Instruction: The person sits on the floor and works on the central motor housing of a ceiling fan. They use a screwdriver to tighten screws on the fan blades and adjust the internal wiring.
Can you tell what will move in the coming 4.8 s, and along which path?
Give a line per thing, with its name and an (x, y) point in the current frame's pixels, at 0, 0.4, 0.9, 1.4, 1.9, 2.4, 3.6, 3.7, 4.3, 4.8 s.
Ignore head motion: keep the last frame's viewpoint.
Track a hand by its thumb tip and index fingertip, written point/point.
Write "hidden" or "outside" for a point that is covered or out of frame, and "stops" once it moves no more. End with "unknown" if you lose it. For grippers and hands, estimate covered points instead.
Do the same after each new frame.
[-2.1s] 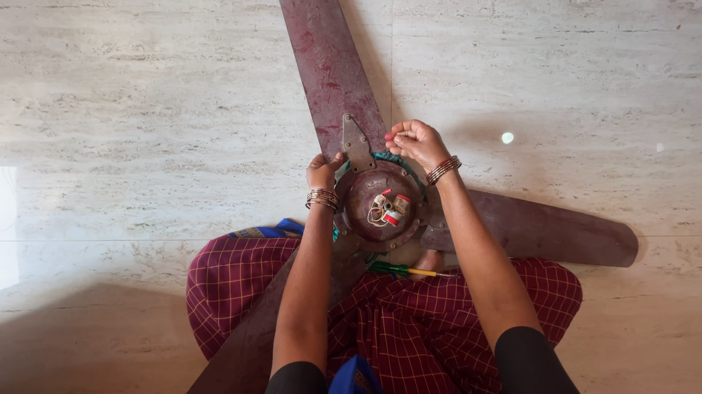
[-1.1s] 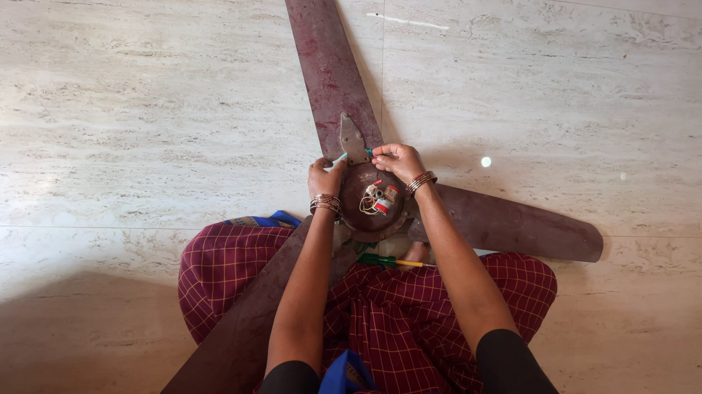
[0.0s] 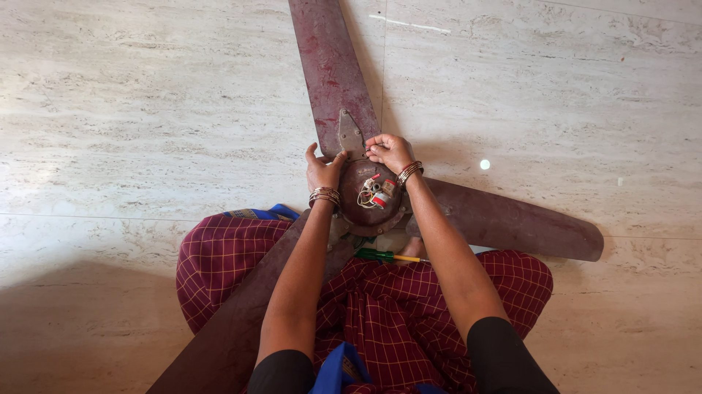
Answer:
left hand: (345, 153)/(312, 144) (341, 154)/(310, 143) (340, 156)/(314, 144) (326, 147)/(319, 148) (327, 153)/(323, 157) stops

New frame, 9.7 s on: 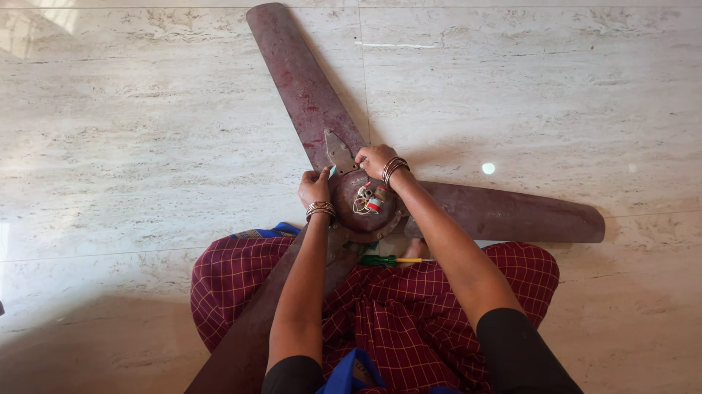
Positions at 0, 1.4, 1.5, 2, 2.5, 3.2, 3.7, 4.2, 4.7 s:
maroon fan blade with metal bracket: (306, 90) (286, 46) (288, 47) (303, 79) (304, 85) stops
small metal screw: (358, 164) hidden hidden (375, 147) (372, 146) (373, 152) (365, 156) (360, 163) (359, 161)
left hand: (327, 170)/(318, 177) (297, 134)/(294, 143) (299, 135)/(296, 144) (323, 166)/(316, 172) (324, 176)/(323, 181) (349, 174)/(343, 171) (346, 175)/(339, 167) stops
right hand: (361, 164)/(359, 161) (333, 162)/(327, 160) (338, 159)/(336, 156) (378, 146)/(375, 145) (372, 145)/(375, 146) (373, 149)/(375, 150) (371, 156)/(369, 151) (364, 163)/(362, 159) (362, 163)/(360, 158)

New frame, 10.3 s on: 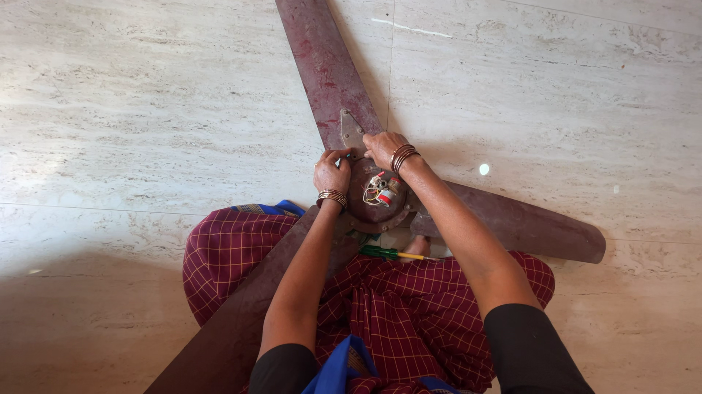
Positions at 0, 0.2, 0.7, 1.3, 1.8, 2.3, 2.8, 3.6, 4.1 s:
left hand: (343, 160)/(348, 153) (337, 162)/(337, 150) (331, 150)/(327, 153) (331, 152)/(326, 158) (332, 152)/(326, 157) (328, 150)/(323, 156) (327, 149)/(323, 154) (326, 148)/(323, 153) (306, 148)/(305, 152)
right hand: (366, 155)/(373, 150) (368, 154)/(370, 148) (364, 151)/(372, 148) (367, 151)/(372, 146) (363, 150)/(370, 149) (366, 155)/(370, 149) (364, 151)/(370, 148) (365, 150)/(370, 147) (374, 136)/(381, 143)

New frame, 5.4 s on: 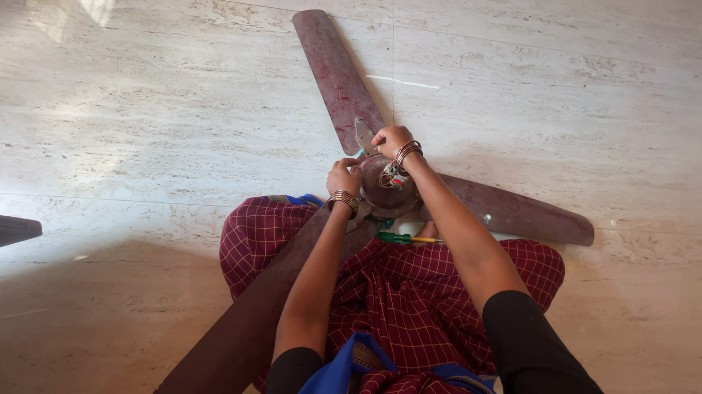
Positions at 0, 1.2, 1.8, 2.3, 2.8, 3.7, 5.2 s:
right hand: (378, 148)/(374, 144) (370, 155)/(369, 152) stops

